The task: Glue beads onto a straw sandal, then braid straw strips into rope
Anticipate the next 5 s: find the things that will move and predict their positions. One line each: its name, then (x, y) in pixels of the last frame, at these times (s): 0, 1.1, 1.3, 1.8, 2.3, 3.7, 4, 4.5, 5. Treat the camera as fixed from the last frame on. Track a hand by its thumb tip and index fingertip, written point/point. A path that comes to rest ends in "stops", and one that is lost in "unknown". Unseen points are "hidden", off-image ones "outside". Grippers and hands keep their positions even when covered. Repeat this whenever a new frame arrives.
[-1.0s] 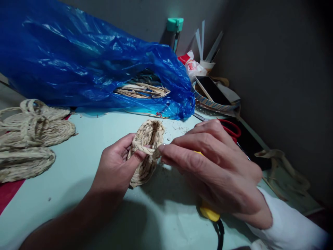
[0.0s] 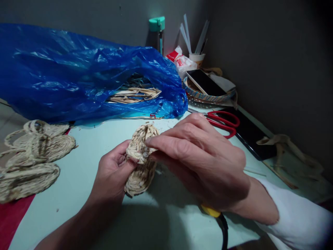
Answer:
woven straw sandal: (142, 159) (140, 157) (135, 154) (136, 154) (135, 153) (139, 157) stops
left hand: (148, 157)/(147, 142) (143, 152)/(141, 140) (137, 146)/(136, 135) (139, 149)/(140, 139) stops
right hand: (163, 149)/(146, 148) (189, 115)/(175, 114) (177, 128)/(174, 133) (168, 136)/(168, 141) (169, 134)/(171, 138) (150, 162)/(140, 159) (153, 161)/(140, 160) (150, 167)/(133, 165) (150, 167)/(136, 165)

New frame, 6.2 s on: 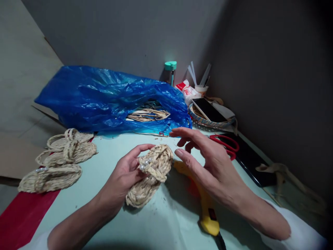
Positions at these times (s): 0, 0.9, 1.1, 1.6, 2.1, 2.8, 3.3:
woven straw sandal: (150, 175) (149, 193) (152, 171) (160, 157) (160, 160) (159, 174) (158, 173)
white pearl bead: (142, 167) (144, 179) (149, 154) (155, 152) (155, 161) (152, 168) (155, 174)
left hand: (157, 166)/(156, 147) (159, 185)/(166, 162) (146, 156)/(149, 147) (154, 168)/(138, 135) (157, 174)/(145, 147) (151, 171)/(155, 164) (150, 175)/(163, 168)
right hand: (178, 152)/(173, 135) (169, 174)/(163, 181) (175, 159)/(169, 163) (175, 169)/(174, 160) (175, 176)/(166, 166) (171, 177)/(161, 174) (167, 175)/(163, 183)

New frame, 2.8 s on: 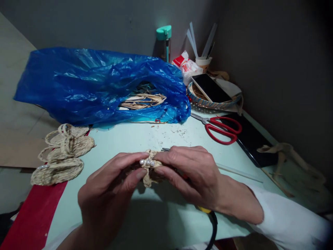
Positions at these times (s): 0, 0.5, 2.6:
woven straw sandal: (150, 167) (150, 167) (205, 155)
left hand: (142, 165)/(146, 158) (142, 168)/(154, 162) unknown
right hand: (161, 171)/(152, 167) (158, 170)/(155, 175) (273, 87)/(225, 129)

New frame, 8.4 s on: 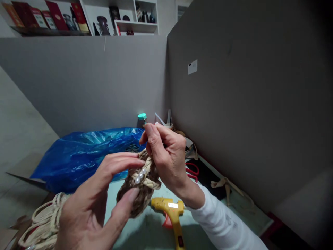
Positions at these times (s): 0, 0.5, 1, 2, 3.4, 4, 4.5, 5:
woven straw sandal: (138, 186) (109, 206) (80, 228) (85, 225) (97, 170) (114, 162) (95, 151) (101, 150)
white pearl bead: (137, 181) (107, 193) (80, 217) (83, 213) (96, 171) (98, 165) (93, 165) (101, 170)
left hand: (133, 186)/(139, 168) (110, 188)/(101, 176) (92, 214)/(79, 195) (89, 202)/(89, 191) (86, 167)/(82, 162) (108, 169)/(94, 144) (99, 167)/(76, 144) (102, 166)/(84, 146)
right hand: (147, 129)/(143, 148) (123, 166)/(117, 171) (101, 216)/(94, 201) (102, 215)/(95, 206) (110, 174)/(111, 170) (116, 168)/(115, 140) (134, 148)/(125, 146) (111, 163)/(114, 164)

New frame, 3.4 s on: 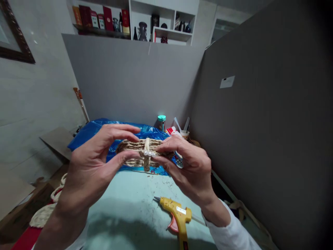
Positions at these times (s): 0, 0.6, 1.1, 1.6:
woven straw sandal: (146, 153) (158, 150) (145, 137) (148, 138)
left hand: (136, 148)/(137, 143) (152, 154)/(143, 131) (146, 151)/(134, 128) (147, 151)/(139, 131)
right hand: (155, 158)/(157, 156) (158, 155)/(166, 132) (176, 143)/(171, 139) (155, 150)/(155, 152)

